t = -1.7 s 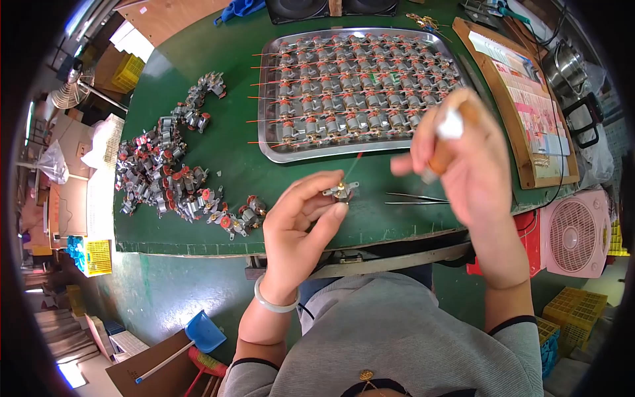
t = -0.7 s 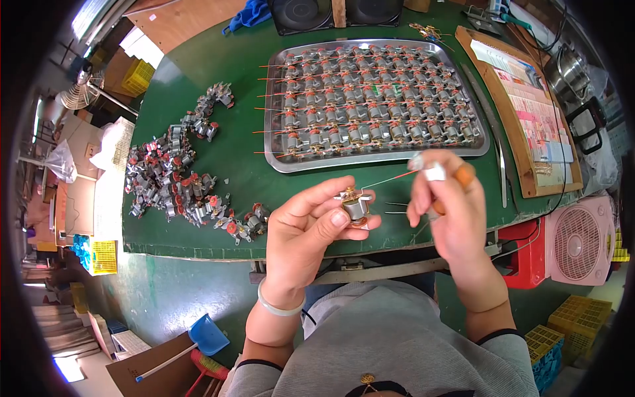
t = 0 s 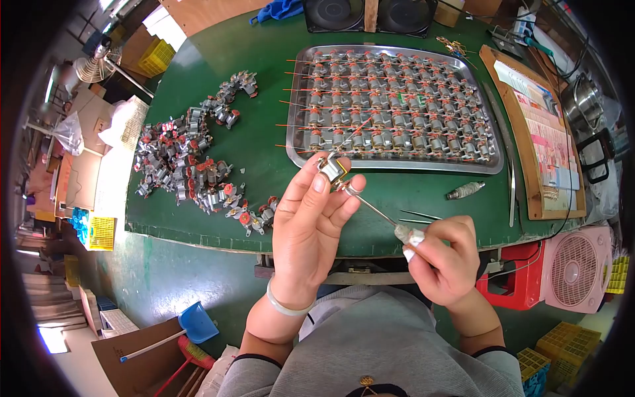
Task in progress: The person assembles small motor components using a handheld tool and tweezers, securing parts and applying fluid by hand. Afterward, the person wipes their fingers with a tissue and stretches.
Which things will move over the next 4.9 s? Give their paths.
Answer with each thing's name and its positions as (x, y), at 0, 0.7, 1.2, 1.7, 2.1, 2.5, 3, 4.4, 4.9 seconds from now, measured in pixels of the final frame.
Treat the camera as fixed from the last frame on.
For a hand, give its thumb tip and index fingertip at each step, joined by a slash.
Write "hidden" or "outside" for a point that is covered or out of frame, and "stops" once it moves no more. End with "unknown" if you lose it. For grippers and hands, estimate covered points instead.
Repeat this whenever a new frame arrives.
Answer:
small metal motor component with red needle: (333, 171) (327, 169) (372, 192) (373, 191) (376, 190) (372, 191) (352, 178) (372, 186) (367, 189)
orange-handled screwdriver: (404, 233) (394, 235) (426, 227) (423, 231) (427, 208) (424, 218) (440, 224) (456, 230) (465, 225)
metal tweezers: (422, 217) (422, 217) (422, 217) (422, 217) (422, 217) (422, 217) (426, 219) (411, 225) (412, 227)
left hand: (316, 178)/(322, 154) (313, 178)/(314, 151) (346, 192)/(356, 174) (354, 196)/(358, 184) (354, 196)/(354, 183) (347, 194)/(350, 180) (328, 184)/(335, 175) (373, 205)/(372, 164) (359, 208)/(363, 164)
right hand: (415, 250)/(415, 238) (412, 244)/(392, 236) (389, 219)/(394, 193) (385, 221)/(385, 195) (385, 219)/(382, 195) (382, 208)/(392, 192) (437, 232)/(438, 206) (433, 233)/(425, 224) (432, 236)/(420, 224)

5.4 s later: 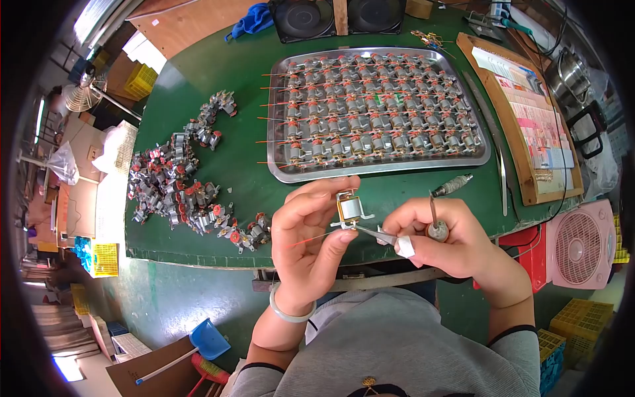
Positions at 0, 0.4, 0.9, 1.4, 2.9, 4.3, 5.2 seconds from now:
small metal motor component with red needle: (349, 209) (348, 207) (344, 205) (377, 204) hidden hidden hidden
orange-handled screwdriver: (438, 229) (413, 272) (424, 211) (438, 223) (485, 89) (518, 167) (518, 185)
metal tweezers: (379, 235) (374, 230) (374, 232) (397, 229) (508, 183) stops
short gray wrapped pointed tool: (451, 186) (451, 186) (451, 186) (451, 186) (451, 186) hidden (476, 82)
small cluster of gray and red motor parts: (249, 232) (249, 232) (249, 232) (249, 232) (249, 232) (208, 205) (226, 209)
left hand: (358, 233)/(325, 197) (357, 230)/(320, 186) (349, 225)/(323, 191) (378, 226)/(350, 183) (420, 219)/(431, 206) (252, 216)/(250, 207) (215, 94)/(220, 99)
right hand: (403, 239)/(390, 238) (398, 248)/(390, 228) (395, 232)/(379, 235) (417, 226)/(412, 193) (472, 100)/(471, 91) (527, 171)/(537, 156) (483, 90)/(481, 93)

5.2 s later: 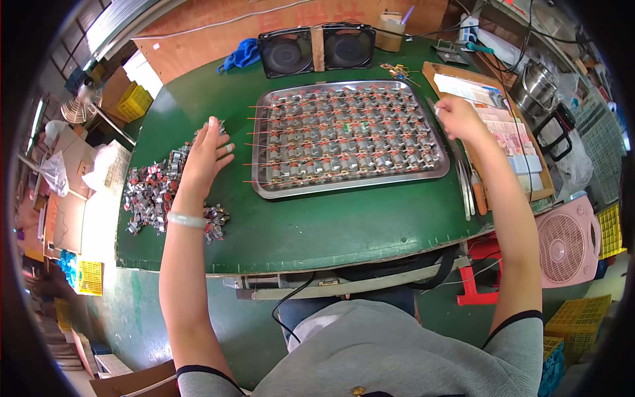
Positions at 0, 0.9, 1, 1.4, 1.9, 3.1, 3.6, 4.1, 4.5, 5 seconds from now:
steel tray of motor components: (348, 137) (349, 141) (349, 148) (354, 178) (341, 187) stops
left hand: (212, 120)/(213, 125) (238, 99)/(237, 116) (237, 104)/(232, 118) (238, 134)/(232, 139) (199, 186)/(187, 166) (313, 360)/(311, 351) (314, 356)/(312, 350) (303, 355)/(297, 354) (299, 378)/(296, 377) (224, 383)/(221, 378)
right hand: (439, 111)/(438, 114) (423, 110)/(429, 120) (423, 115)/(430, 127) (435, 138)/(448, 152) (459, 149)/(458, 152) (336, 361)/(335, 361) (315, 347)/(318, 337) (307, 349)/(311, 344) (309, 352)/(313, 347) (318, 356)/(307, 345)

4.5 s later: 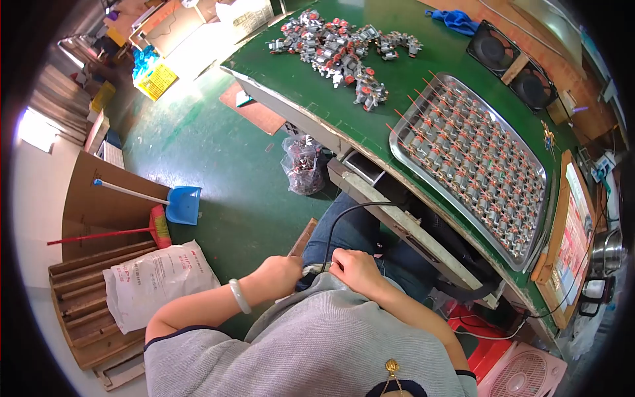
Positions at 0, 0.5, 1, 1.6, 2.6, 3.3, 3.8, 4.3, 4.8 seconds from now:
white tissue: hidden (267, 203) (374, 175) (334, 152) (376, 186) (357, 182) (343, 228) (376, 280) (325, 248)
torn piece of white tissue: hidden hidden hidden hidden hidden hidden hidden (227, 191) (293, 263)
left hand: (297, 281)/(294, 277) (245, 222)/(247, 215) (347, 210)/(358, 154) (313, 127)/(324, 111) (337, 164)/(351, 147) (308, 149)/(319, 134) (252, 194)/(266, 215) (220, 170)/(215, 183) (315, 231)/(315, 217)
right hand: (332, 264)/(339, 263) (350, 271)/(349, 254) (382, 194)/(386, 162) (383, 233)/(372, 216) (443, 187)/(457, 156) (427, 216)/(422, 184) (452, 230)/(404, 187) (385, 279)/(379, 270) (315, 233)/(306, 220)

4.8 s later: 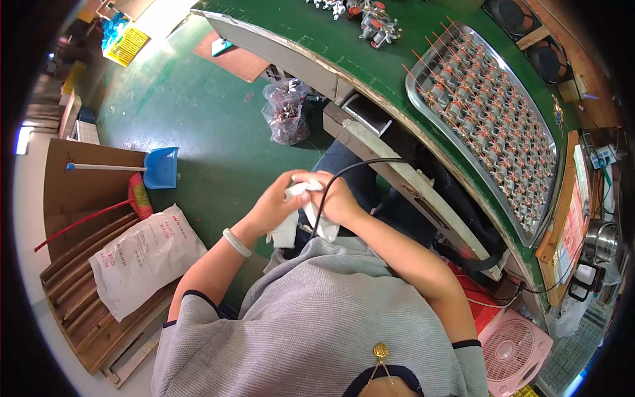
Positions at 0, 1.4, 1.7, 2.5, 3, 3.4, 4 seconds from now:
white tissue: (319, 210) hidden (269, 233) (519, 172) (541, 137) (540, 143) (522, 158)
left hand: (308, 191)/(306, 174) (302, 251)/(314, 234) (305, 238)/(306, 236) (546, 136)/(525, 92) (509, 111)/(504, 90) (536, 184)/(523, 62) (506, 117)/(510, 107)
right hand: (307, 193)/(296, 178) (305, 217)/(310, 219) (311, 221)/(319, 219) (534, 184)/(531, 155) (556, 177)/(567, 126) (541, 179)/(531, 138) (563, 166)/(557, 144)

